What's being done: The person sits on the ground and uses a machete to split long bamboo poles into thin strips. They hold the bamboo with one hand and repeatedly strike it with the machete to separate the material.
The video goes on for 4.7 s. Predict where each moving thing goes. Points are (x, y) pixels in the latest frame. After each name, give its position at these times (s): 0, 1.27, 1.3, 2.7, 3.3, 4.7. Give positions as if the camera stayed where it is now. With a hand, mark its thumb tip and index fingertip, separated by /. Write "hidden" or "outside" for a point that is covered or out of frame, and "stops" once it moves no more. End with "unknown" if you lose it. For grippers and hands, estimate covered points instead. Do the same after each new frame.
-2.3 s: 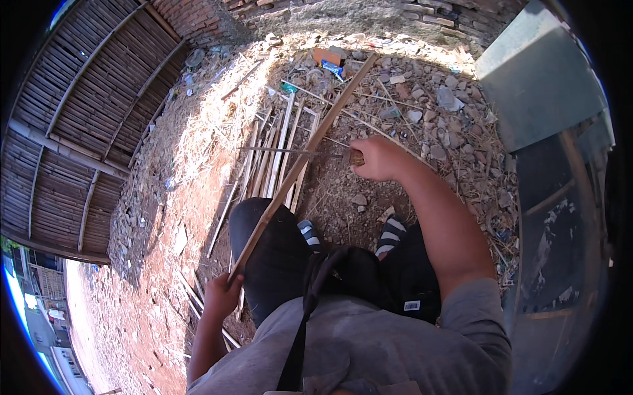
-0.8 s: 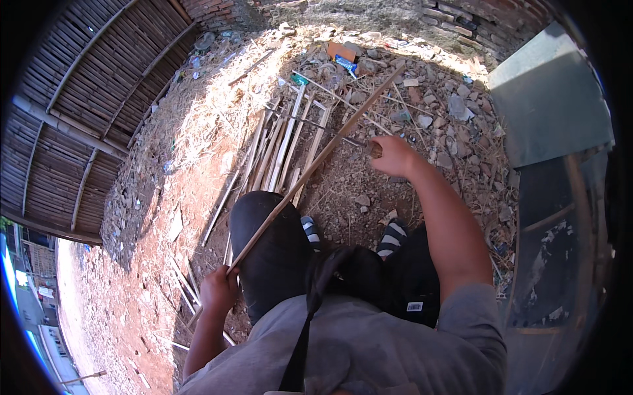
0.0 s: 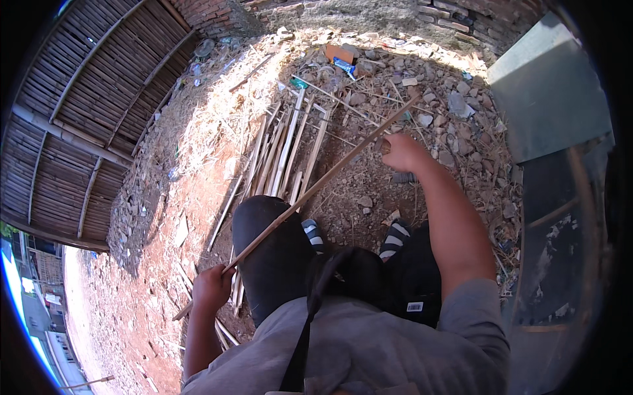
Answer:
machete with wooden handle: (331, 135) (363, 88) (366, 82) (319, 135) (298, 181) (336, 118)
long bamboo strip: (302, 200) (315, 185) (316, 186) (310, 187) stops
left hand: (232, 269)/(225, 275) (232, 275)/(231, 277) (232, 277)/(231, 279) (249, 274)/(239, 284) stops
right hand: (386, 160)/(383, 148) (388, 143)/(392, 137) (386, 140)/(390, 136) (365, 168)/(368, 158) (357, 180)/(356, 167) (372, 155)/(379, 149)

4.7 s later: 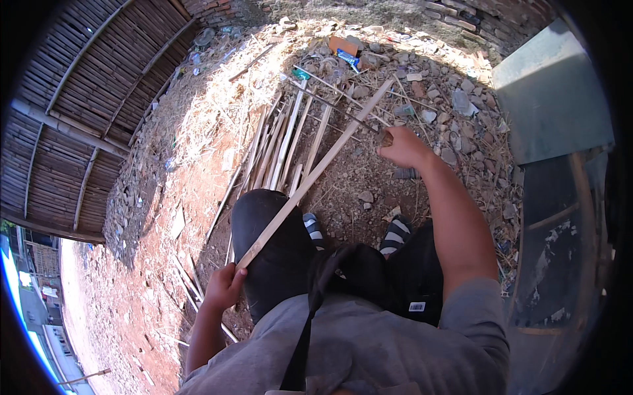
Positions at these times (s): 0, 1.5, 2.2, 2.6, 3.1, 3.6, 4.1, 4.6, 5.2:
machete with wooden handle: (338, 110) (292, 178) (319, 126) (337, 104) (318, 136) (303, 172) (303, 169) (314, 130) (329, 133)
right hand: (375, 149)/(382, 143) (360, 165)/(359, 155) (376, 157)/(376, 146) (387, 144)/(388, 134) (386, 152)/(380, 139) (376, 162)/(371, 151) (372, 166)/(370, 152) (370, 155)/(375, 144) (388, 151)/(388, 138)

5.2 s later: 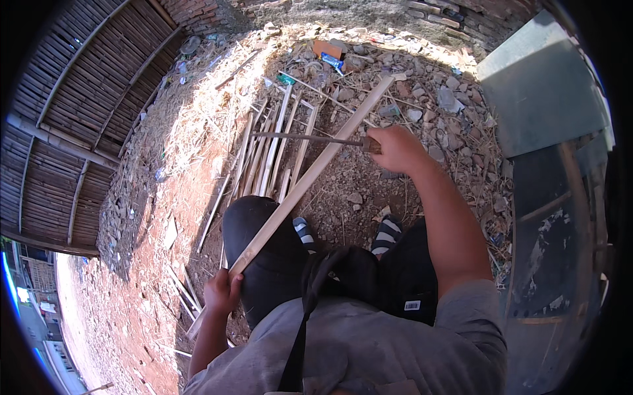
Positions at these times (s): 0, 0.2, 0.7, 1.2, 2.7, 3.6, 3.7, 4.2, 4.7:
machete with wooden handle: (316, 138) (331, 112) (298, 156) (305, 147) (307, 135) (303, 143) (293, 162) (280, 162) (286, 162)
long bamboo strip: (296, 194) (292, 191) (290, 198) (287, 195) (284, 200) (279, 201) (279, 200) (277, 192) (280, 196)
right hand: (376, 154)/(375, 142) (381, 146)/(381, 132) (366, 161)/(366, 148) (370, 160)/(370, 148) (362, 161)/(360, 149) (357, 162)/(360, 150) (349, 172)/(354, 158) (340, 172)/(344, 160) (344, 170)/(349, 161)

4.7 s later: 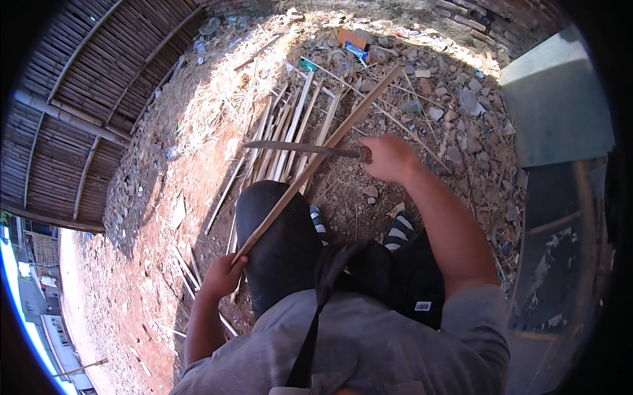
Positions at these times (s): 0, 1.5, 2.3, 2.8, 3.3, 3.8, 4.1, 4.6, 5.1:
machete with wooden handle: (309, 148) (306, 166) (329, 128) (353, 100) (316, 138) (311, 156) (334, 121) (324, 147) (336, 123)
right hand: (368, 162)/(373, 153) (369, 171)/(372, 159) (377, 161)/(382, 151) (382, 147)/(387, 139) (372, 166)/(372, 153) (372, 168)/(377, 155) (382, 155)/(386, 143) (378, 164)/(380, 151) (383, 158)/(385, 143)

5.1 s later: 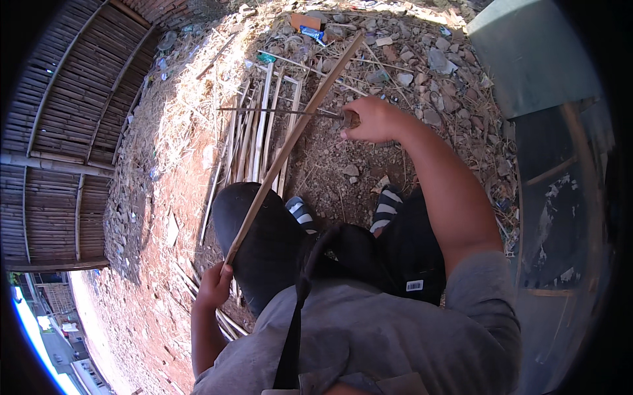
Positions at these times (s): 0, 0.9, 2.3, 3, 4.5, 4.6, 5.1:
machete with wooden handle: (290, 112) (293, 96) (320, 70) (286, 131) (280, 147) (289, 120) (286, 126)
right hand: (345, 136)/(346, 120) (343, 132)/(347, 119) (364, 114)/(370, 101) (352, 137)/(354, 124) (347, 138)/(348, 127) (353, 126)/(356, 117) (348, 132)/(353, 118)

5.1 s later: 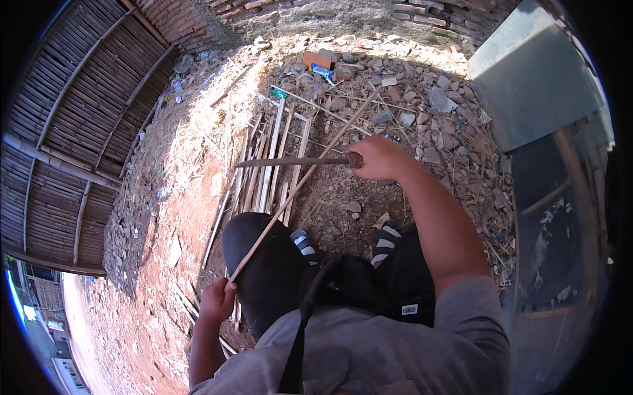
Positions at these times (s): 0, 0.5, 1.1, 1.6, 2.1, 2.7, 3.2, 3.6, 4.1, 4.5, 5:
machete with wooden handle: (299, 161) (289, 192) (308, 132) (326, 113) (332, 107) (339, 107) (339, 103) (301, 139) (293, 156) (280, 178) (285, 165)
long bamboo strip: (286, 202) (285, 206) (287, 194) (283, 191) (284, 189) (284, 191) (284, 191) (285, 186) stops
right hand: (355, 170)/(360, 157) (346, 184)/(349, 171) (353, 166)/(358, 156) (355, 158)/(359, 147) (357, 150)/(363, 144) (362, 153)/(370, 146) (359, 150)/(367, 142) (349, 161)/(356, 151) (349, 164)/(349, 155) (340, 174)/(339, 162) (344, 171)/(347, 159)

